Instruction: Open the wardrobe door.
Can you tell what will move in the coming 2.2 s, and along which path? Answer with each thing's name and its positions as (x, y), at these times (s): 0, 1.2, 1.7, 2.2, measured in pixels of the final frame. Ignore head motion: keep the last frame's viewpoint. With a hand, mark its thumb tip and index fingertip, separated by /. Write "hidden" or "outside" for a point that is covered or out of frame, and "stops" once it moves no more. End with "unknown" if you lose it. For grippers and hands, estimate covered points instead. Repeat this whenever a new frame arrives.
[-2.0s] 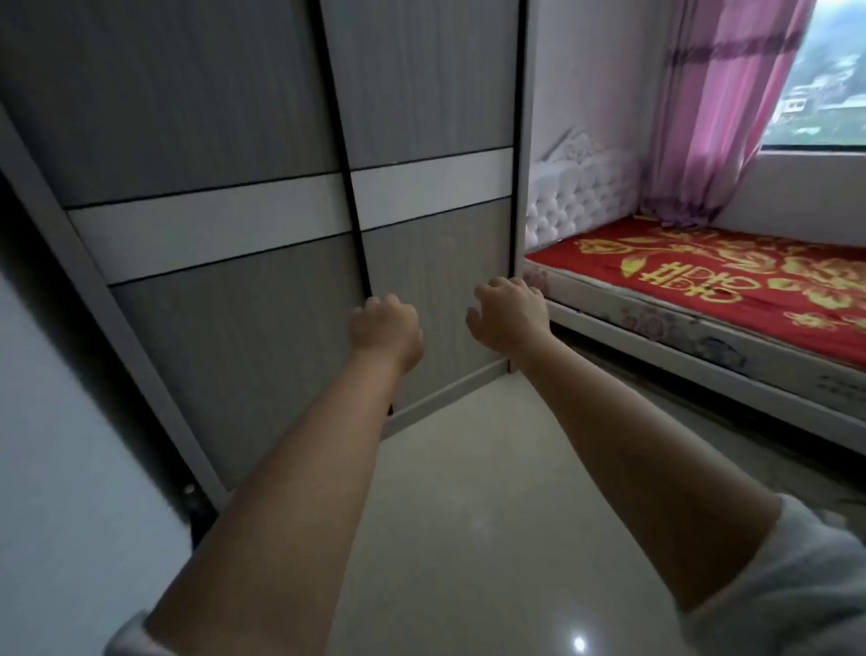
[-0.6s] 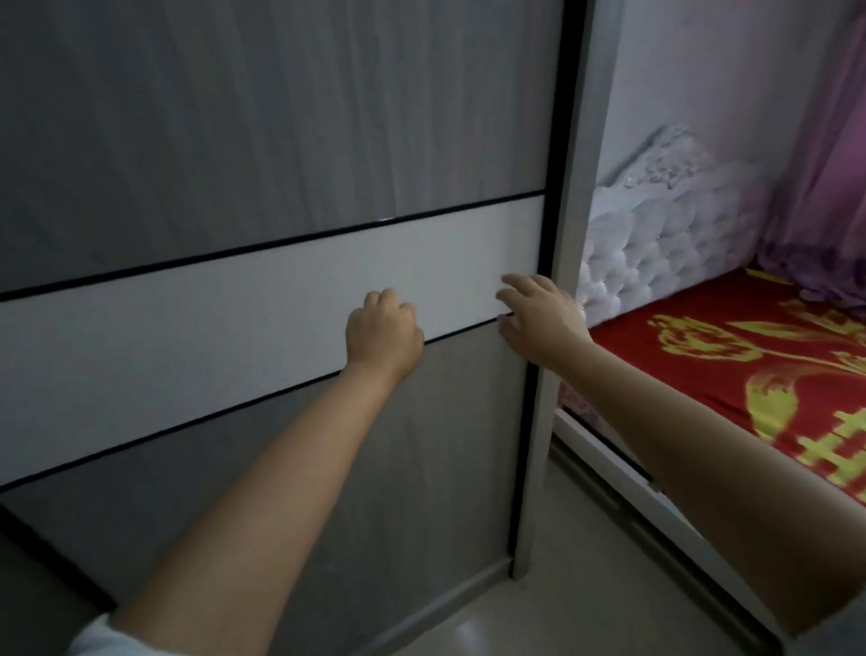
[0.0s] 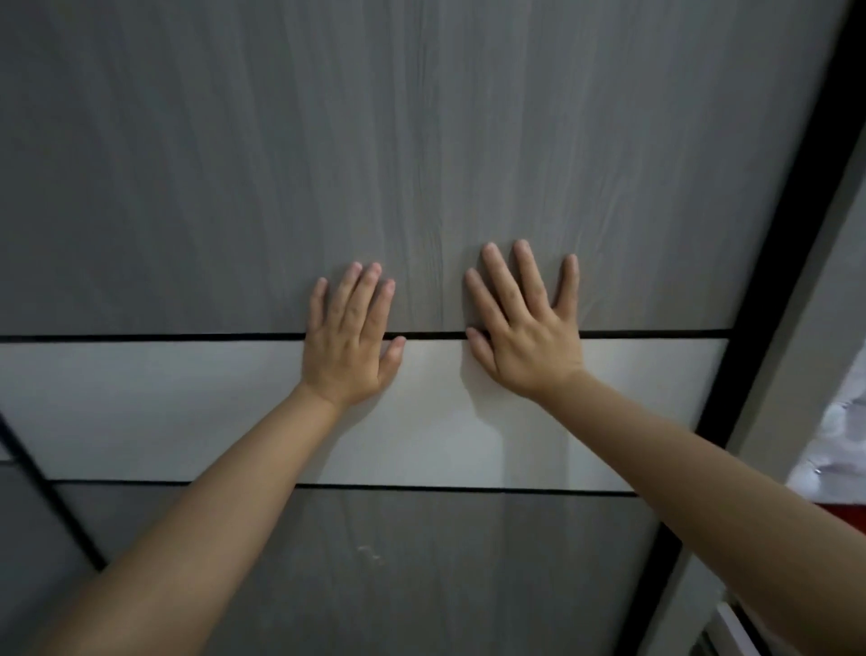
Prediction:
grey sliding wardrobe door with white stripe: (419, 325) (207, 350) (14, 342) outside
left hand: (402, 318)/(379, 274) (88, 335)/(57, 288) outside outside
right hand: (473, 325)/(482, 279) (147, 323)/(143, 269) outside outside

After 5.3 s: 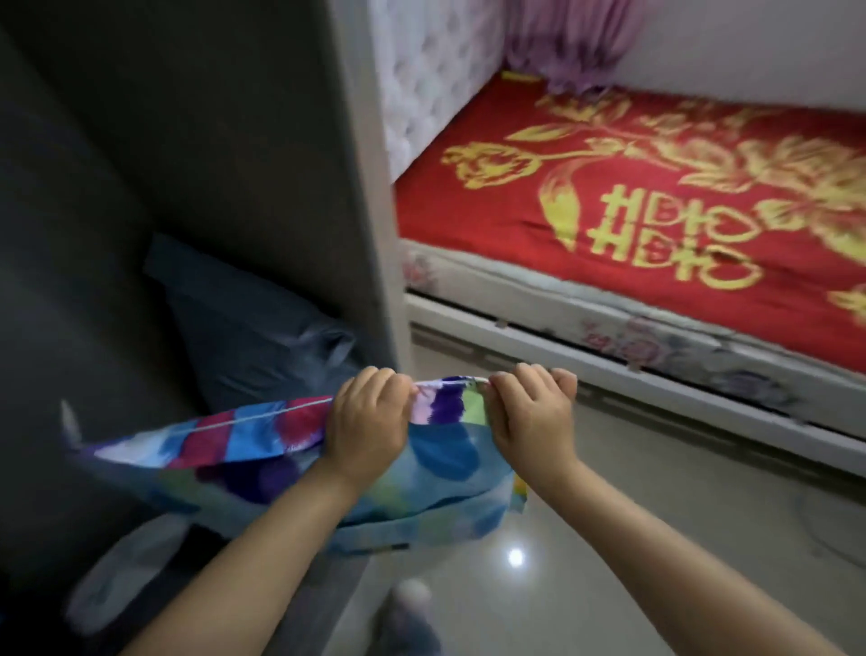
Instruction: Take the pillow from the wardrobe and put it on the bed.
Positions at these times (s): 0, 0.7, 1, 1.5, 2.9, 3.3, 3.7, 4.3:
multicolored feather-print pillow: (325, 473) (648, 186) outside (559, 97) (498, 203) (511, 150) (534, 93) (541, 120)
left hand: (410, 362)/(399, 395) outside outside (564, 57)/(561, 61) (460, 121)/(456, 131) (483, 14)/(479, 25) (489, 30)/(483, 26) (491, 61)/(489, 67)
right hand: (500, 364)/(498, 400) outside outside (611, 68)/(609, 79) (540, 131)/(541, 141) (570, 34)/(567, 48) (538, 47)/(542, 56) (522, 55)/(522, 60)

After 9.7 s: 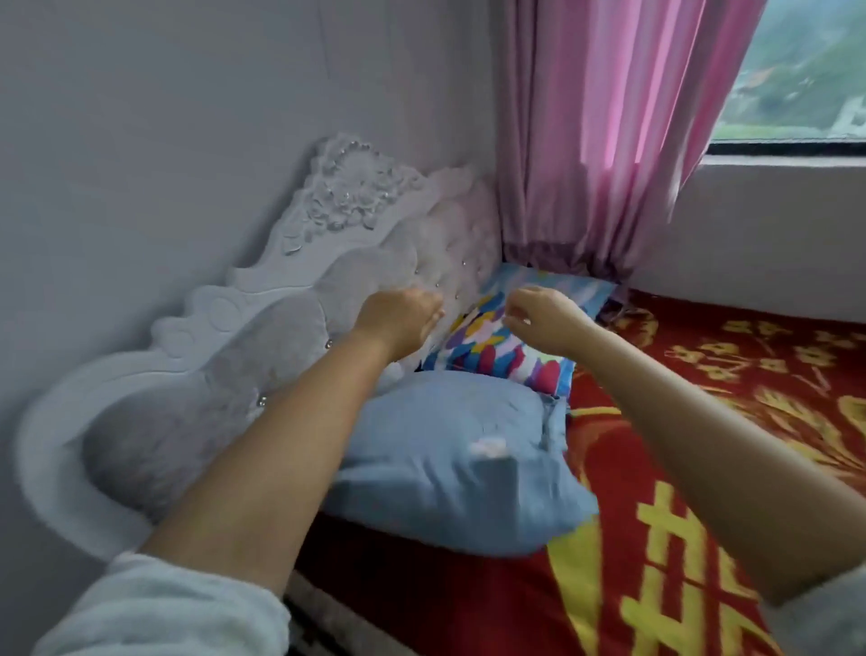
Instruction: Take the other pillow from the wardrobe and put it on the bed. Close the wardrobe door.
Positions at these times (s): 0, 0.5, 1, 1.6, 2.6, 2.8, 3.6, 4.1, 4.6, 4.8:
plain blue pillow: (453, 460) (453, 460) (413, 513) (399, 464) (470, 465) stops
left hand: (438, 306)/(430, 302) (408, 428)/(403, 424) (384, 500)/(369, 503) (372, 408)/(363, 419) (297, 488)/(291, 483) (182, 589)/(171, 588) unknown
right hand: (505, 315)/(512, 316) (484, 446)/(491, 447) (462, 533)/(472, 550) (459, 452)/(464, 469) (365, 442)/(367, 442) (271, 492)/(269, 483) unknown

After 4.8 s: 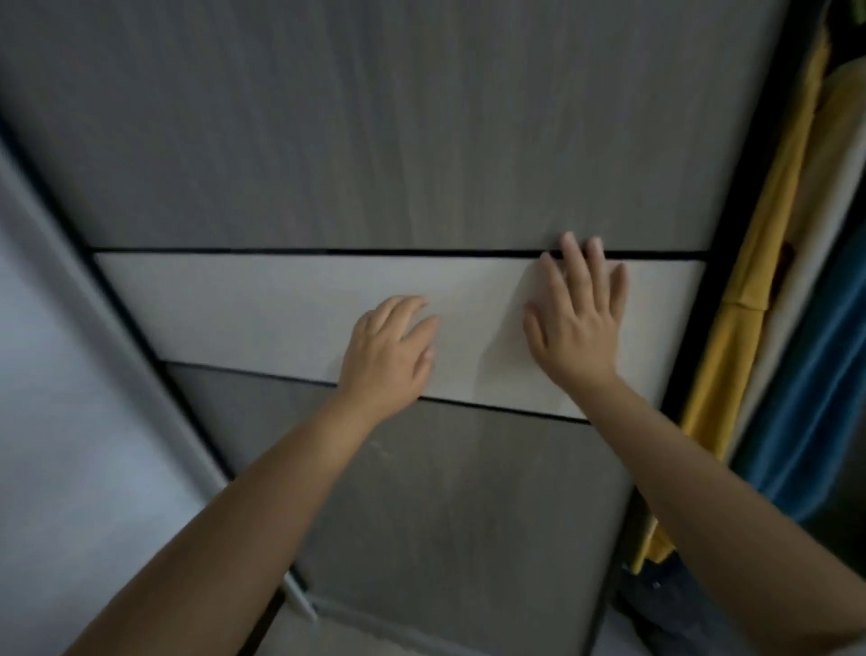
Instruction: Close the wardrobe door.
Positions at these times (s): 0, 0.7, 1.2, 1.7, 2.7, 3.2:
grey sliding wardrobe door with white stripe: (413, 264) (440, 247) (471, 251) (631, 247) outside outside
left hand: (425, 350)/(424, 334) (430, 256)/(445, 205) (477, 262)/(493, 207) (674, 265)/(698, 204) outside outside
right hand: (536, 308)/(551, 264) (531, 273)/(584, 245) (593, 272)/(665, 249) (826, 281)/outside outside outside

